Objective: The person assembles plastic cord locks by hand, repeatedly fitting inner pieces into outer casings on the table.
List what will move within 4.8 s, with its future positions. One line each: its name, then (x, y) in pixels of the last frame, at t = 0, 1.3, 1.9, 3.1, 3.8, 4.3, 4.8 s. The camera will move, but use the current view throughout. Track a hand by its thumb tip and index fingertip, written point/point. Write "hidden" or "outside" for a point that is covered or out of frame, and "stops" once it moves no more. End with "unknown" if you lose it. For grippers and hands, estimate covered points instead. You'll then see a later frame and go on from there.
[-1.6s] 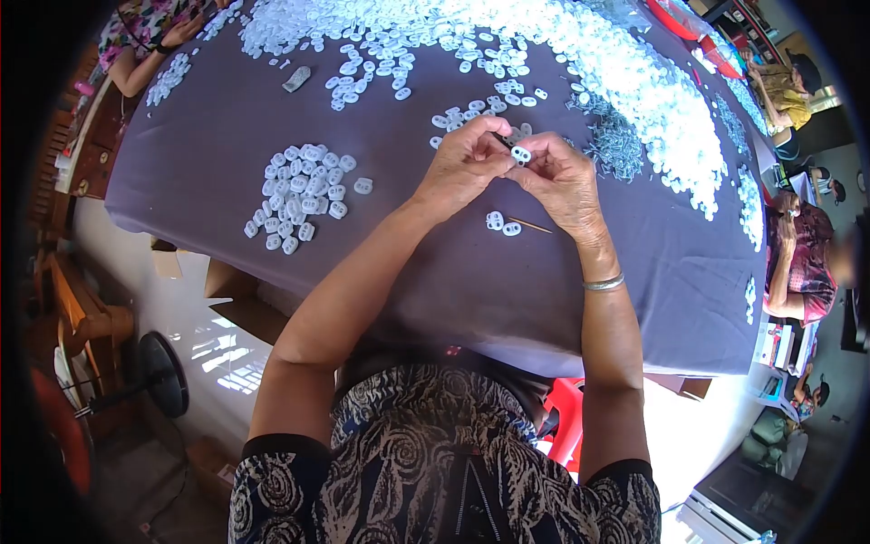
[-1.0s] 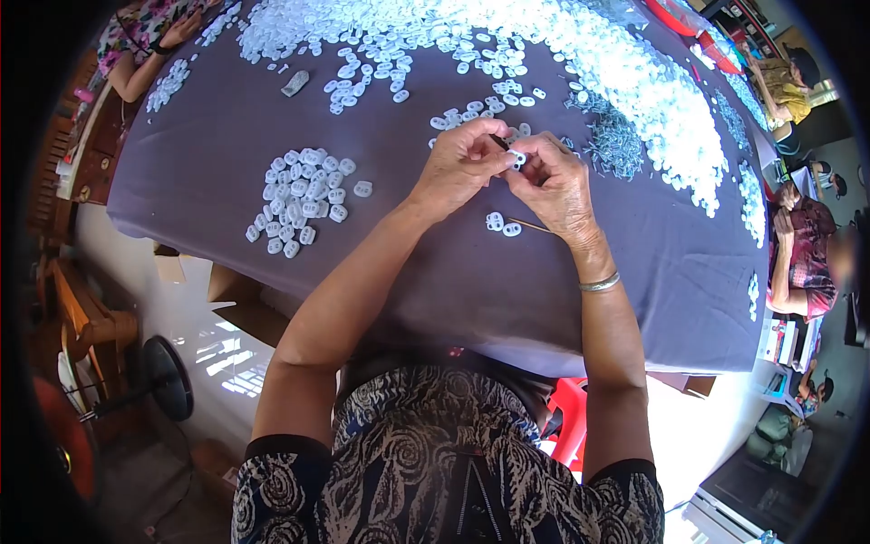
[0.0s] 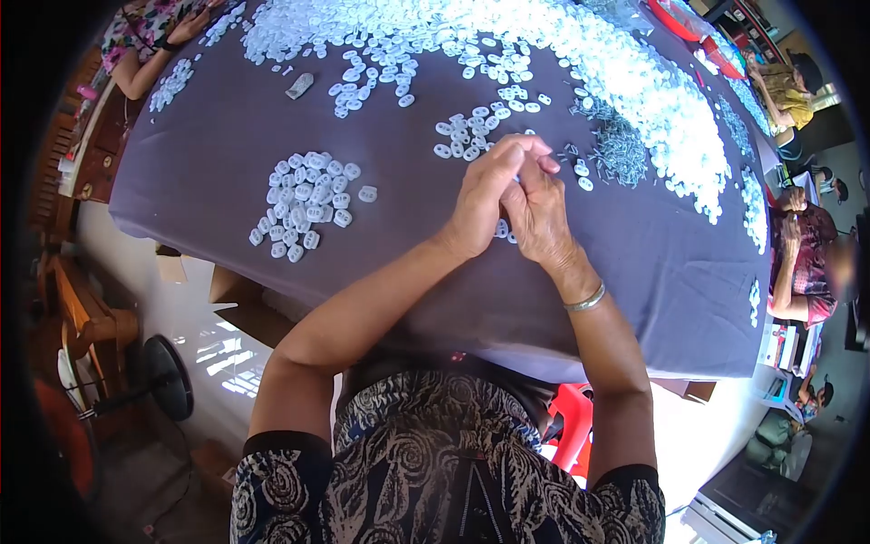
white plastic cord lock: hidden (491, 167) (345, 159) hidden hidden hidden hidden
left hand: (506, 145)/(547, 157) (478, 134)/(516, 148) (475, 120)/(493, 122) (503, 131)/(506, 121) (523, 154)/(525, 136) (518, 153)/(522, 140) (525, 158)/(525, 139)
right hand: (497, 180)/(507, 158) (484, 174)/(486, 163) (338, 180)/(353, 155) (527, 149)/(529, 153) (544, 151)/(538, 151) (528, 150)/(533, 152) (531, 155)/(529, 155)

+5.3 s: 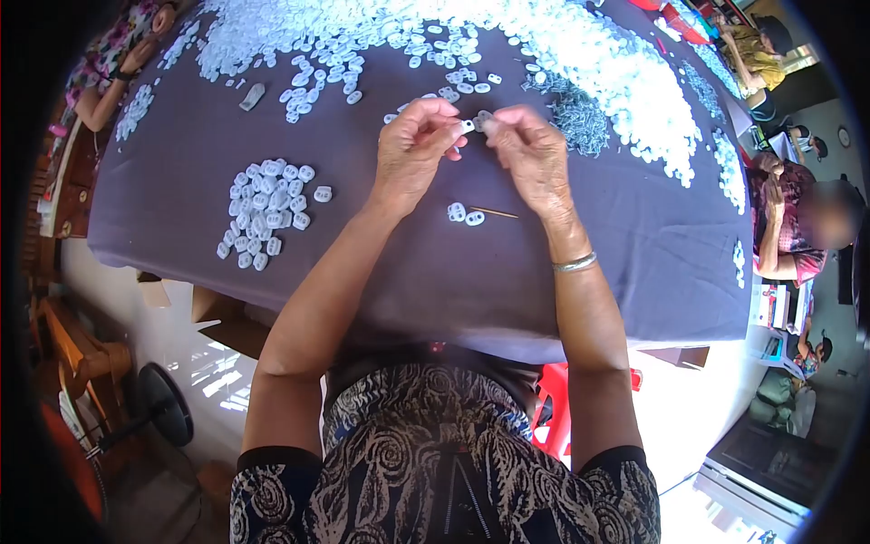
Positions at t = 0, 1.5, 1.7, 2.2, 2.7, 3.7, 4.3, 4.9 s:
white cord lock inner piece: (468, 125) (466, 132) (469, 138) (462, 133) (459, 131) (422, 103) (390, 91) (470, 144)
translucent cord lock casing: (484, 121) (493, 141) hidden hidden hidden hidden hidden hidden
left hand: (458, 127)/(457, 113) (459, 134)/(459, 117) (464, 136)/(462, 123) (457, 133)/(455, 119) (454, 133)/(452, 118) (418, 109)/(414, 97) (387, 95)/(382, 85) (465, 143)/(463, 120)
right hand: (491, 123)/(493, 127) (495, 138)/(497, 134) (496, 142)/(495, 131) (498, 140)/(500, 132) (475, 162)/(478, 155) (484, 150)/(488, 147) (437, 162)/(434, 156) (484, 131)/(489, 122)

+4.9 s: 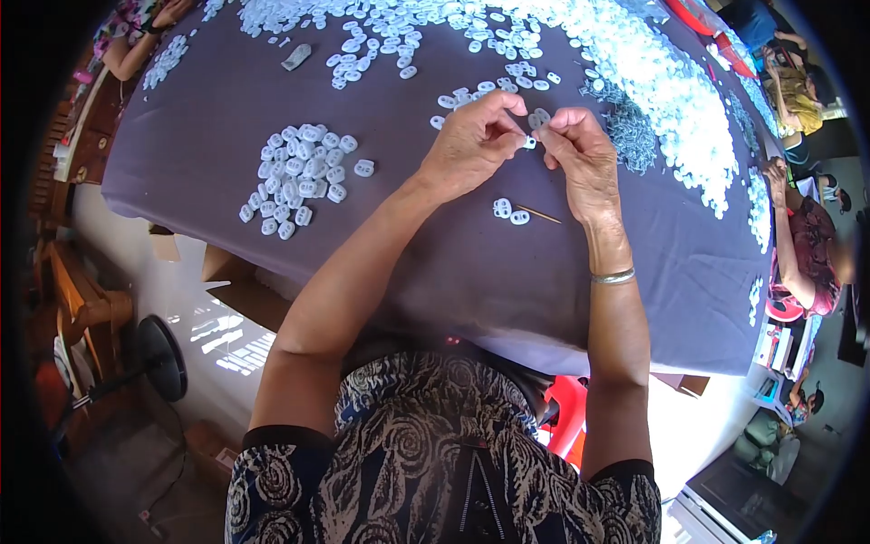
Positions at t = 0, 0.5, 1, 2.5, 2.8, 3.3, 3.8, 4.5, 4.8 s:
left hand: (524, 139)/(525, 116) (525, 149)/(524, 118) (527, 148)/(522, 115) (522, 139)/(507, 112) (522, 140)/(508, 112) (523, 141)/(508, 112) (522, 138)/(506, 114) (525, 136)/(516, 104) (523, 138)/(516, 108)
right hand: (545, 131)/(552, 123) (537, 136)/(534, 126) (535, 137)/(530, 132) (546, 130)/(535, 122) (542, 129)/(531, 125) (532, 134)/(528, 134) stops

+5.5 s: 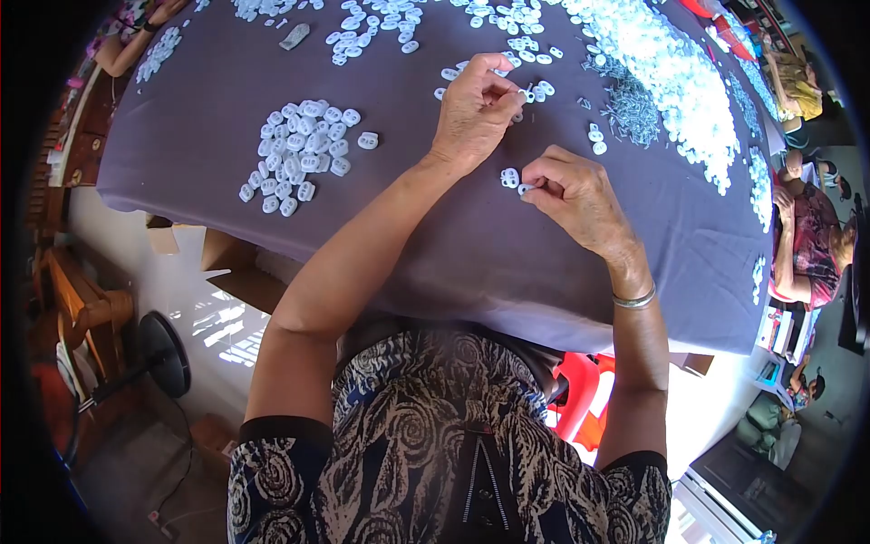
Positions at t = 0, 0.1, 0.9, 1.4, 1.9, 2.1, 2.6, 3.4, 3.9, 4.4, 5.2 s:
translucent cord lock casing: (525, 189) (525, 191) hidden hidden (539, 82) (536, 84) (537, 86) (529, 95) (525, 97) (532, 97) (530, 108)
right hand: (533, 192)/(533, 184) (531, 195)/(532, 185) (572, 143)/(579, 139) (582, 143)/(589, 143) (550, 81)/(544, 76) (548, 81)/(544, 77) (549, 84)/(543, 81) (539, 92)/(538, 89) (535, 94)/(534, 95) (529, 109)/(540, 93) (523, 115)/(532, 96)

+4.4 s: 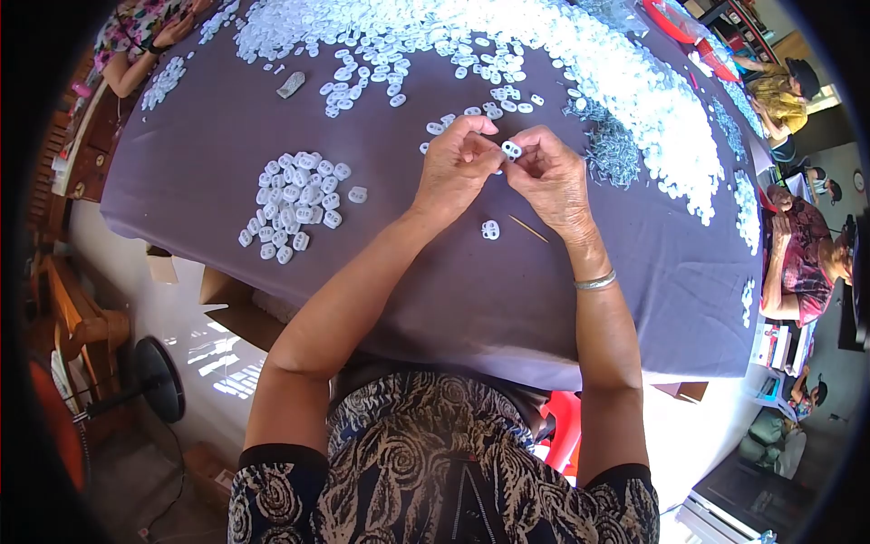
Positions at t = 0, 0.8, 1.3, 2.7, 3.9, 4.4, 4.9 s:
translucent cord lock casing: (511, 150) (508, 161) (500, 168) (479, 171) (466, 175) (489, 159) (515, 142)
left hand: (498, 154)/(497, 133) (503, 154)/(500, 138) (501, 162)/(506, 146) (473, 137)/(520, 164) (453, 132)/(499, 170) (451, 135)/(496, 171) (453, 117)/(493, 133)
right hand: (508, 163)/(518, 146) (502, 169)/(509, 151) (484, 181)/(508, 170) (469, 187)/(485, 158) (463, 186)/(474, 170) (463, 188)/(473, 175) (519, 136)/(505, 135)

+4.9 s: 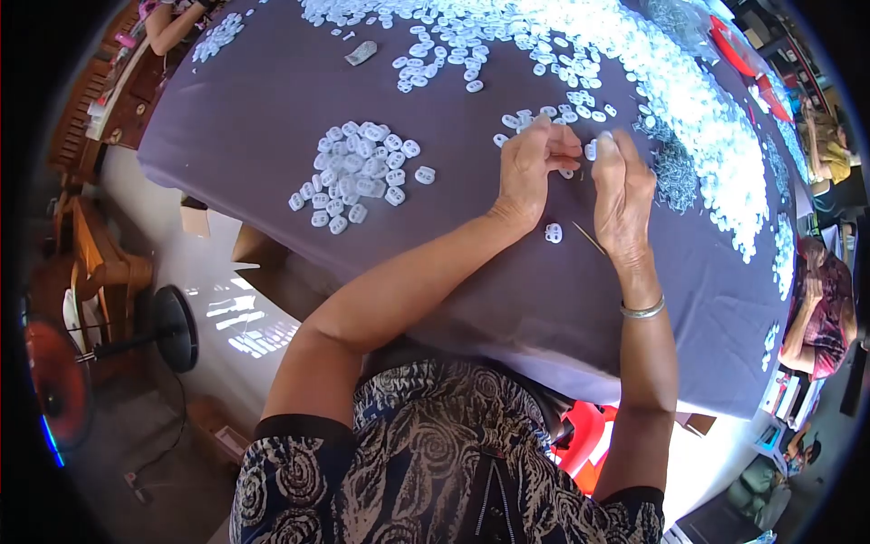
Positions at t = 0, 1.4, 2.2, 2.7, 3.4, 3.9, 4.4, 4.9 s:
translucent cord lock casing: (591, 150) (328, 106) stops
white plastic cord lock: (553, 233) (582, 167) (586, 162) (587, 166) (590, 169) (566, 170) (562, 186) (583, 172)
white cord lock inner piece: hidden hidden hidden (581, 150) (565, 177) (553, 196) stops
left hand: (536, 114)/(573, 138) (557, 114)/(569, 126) (582, 156)/(585, 138) (577, 144)/(580, 132) (585, 170)/(591, 162) (556, 144)/(563, 143) (558, 154)/(565, 146) (576, 174)/(588, 160)
right hand: (604, 148)/(589, 142) (580, 173)/(578, 167) (592, 168)/(611, 141) (590, 171)/(594, 159) (600, 167)/(599, 164) (573, 192)/(577, 180) (572, 190)/(579, 189) (589, 177)/(593, 177)

